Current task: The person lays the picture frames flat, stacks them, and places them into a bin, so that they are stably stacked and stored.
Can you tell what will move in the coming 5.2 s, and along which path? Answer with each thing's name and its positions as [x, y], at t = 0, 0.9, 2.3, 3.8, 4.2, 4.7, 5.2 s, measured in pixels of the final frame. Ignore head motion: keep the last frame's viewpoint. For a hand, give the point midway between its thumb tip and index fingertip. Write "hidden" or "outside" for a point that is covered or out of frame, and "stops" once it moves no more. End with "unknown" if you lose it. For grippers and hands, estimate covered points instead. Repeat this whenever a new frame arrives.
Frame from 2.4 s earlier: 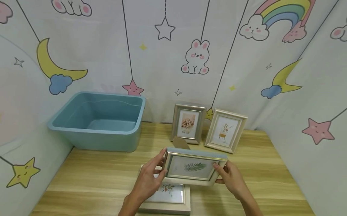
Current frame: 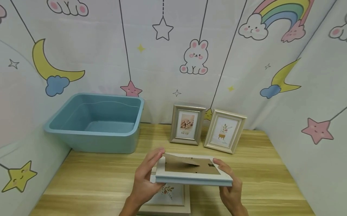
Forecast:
gold and green frame with leaf print: [192, 170] [191, 164] [177, 172] [164, 186] stops
left hand: [164, 163] [160, 158] [148, 152] [139, 172] [138, 173] [137, 163] [156, 143]
right hand: [212, 169] [208, 163] [201, 167] [186, 177] [185, 178] [191, 167] [203, 136]

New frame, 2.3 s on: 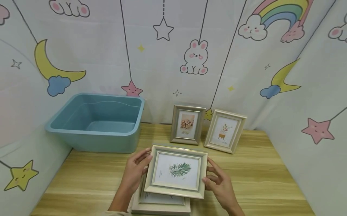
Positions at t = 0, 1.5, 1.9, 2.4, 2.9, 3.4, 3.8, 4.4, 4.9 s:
gold and green frame with leaf print: [177, 172] [164, 185] stops
left hand: [149, 152] [139, 172] [138, 172] [138, 162] [157, 143] [166, 124] [171, 121] stops
right hand: [201, 167] [186, 177] [185, 177] [191, 167] [203, 136] [200, 115] [198, 111] [198, 115] [198, 114]

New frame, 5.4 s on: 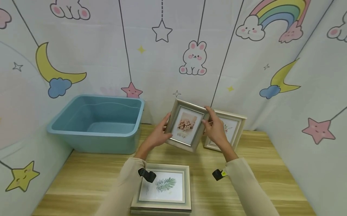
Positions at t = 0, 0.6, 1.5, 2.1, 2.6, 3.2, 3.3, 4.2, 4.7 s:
silver frame with pink flower print: [186, 125] [184, 128] [182, 131] [181, 138] [182, 147] [184, 154] [184, 154] [182, 158] [180, 165]
left hand: [169, 123] [161, 133] [156, 148] [152, 149] [153, 150] [154, 153] [154, 153] [161, 143] [159, 149]
right hand: [200, 113] [202, 118] [204, 129] [203, 137] [203, 142] [202, 145] [202, 146] [199, 158] [199, 162]

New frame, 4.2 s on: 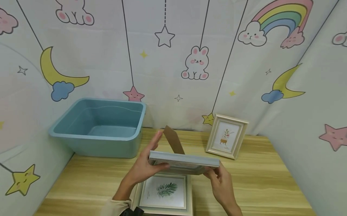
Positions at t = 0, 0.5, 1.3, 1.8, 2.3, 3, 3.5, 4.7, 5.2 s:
silver frame with pink flower print: [184, 162] [182, 169] [185, 167] [186, 167] [184, 161] [177, 161] [175, 167] [167, 183] [165, 185]
left hand: [163, 147] [161, 153] [154, 164] [154, 166] [152, 152] [149, 144] [149, 147] [140, 173] [138, 177]
right hand: [201, 162] [201, 166] [206, 169] [207, 167] [208, 163] [203, 167] [200, 167] [191, 179] [189, 181]

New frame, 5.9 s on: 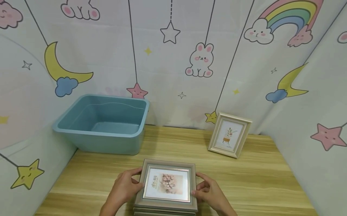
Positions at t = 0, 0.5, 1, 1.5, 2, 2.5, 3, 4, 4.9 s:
cream frame with deer print: [229, 135] [229, 135] [229, 135] [229, 135] [229, 135] [229, 135] [228, 135] [224, 131] [213, 127]
left hand: [141, 175] [145, 161] [165, 143] [188, 130] [205, 130] [213, 132] [211, 135] [201, 128] [181, 133]
right hand: [191, 181] [201, 172] [227, 151] [244, 136] [245, 128] [243, 126] [242, 127] [240, 122] [229, 127]

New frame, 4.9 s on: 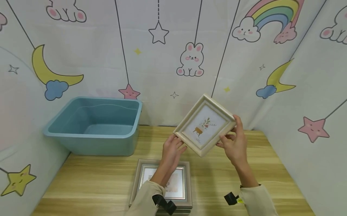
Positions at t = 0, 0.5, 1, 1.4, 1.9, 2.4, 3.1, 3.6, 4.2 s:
cream frame with deer print: [205, 125] [199, 128] [195, 133] [193, 140] [190, 145] [191, 151] [190, 153] [189, 159] [189, 164]
left hand: [175, 133] [169, 139] [166, 142] [162, 143] [160, 145] [161, 148] [160, 149] [163, 143] [164, 146]
right hand: [221, 125] [216, 133] [213, 139] [214, 141] [208, 147] [208, 144] [206, 150] [205, 159] [205, 161]

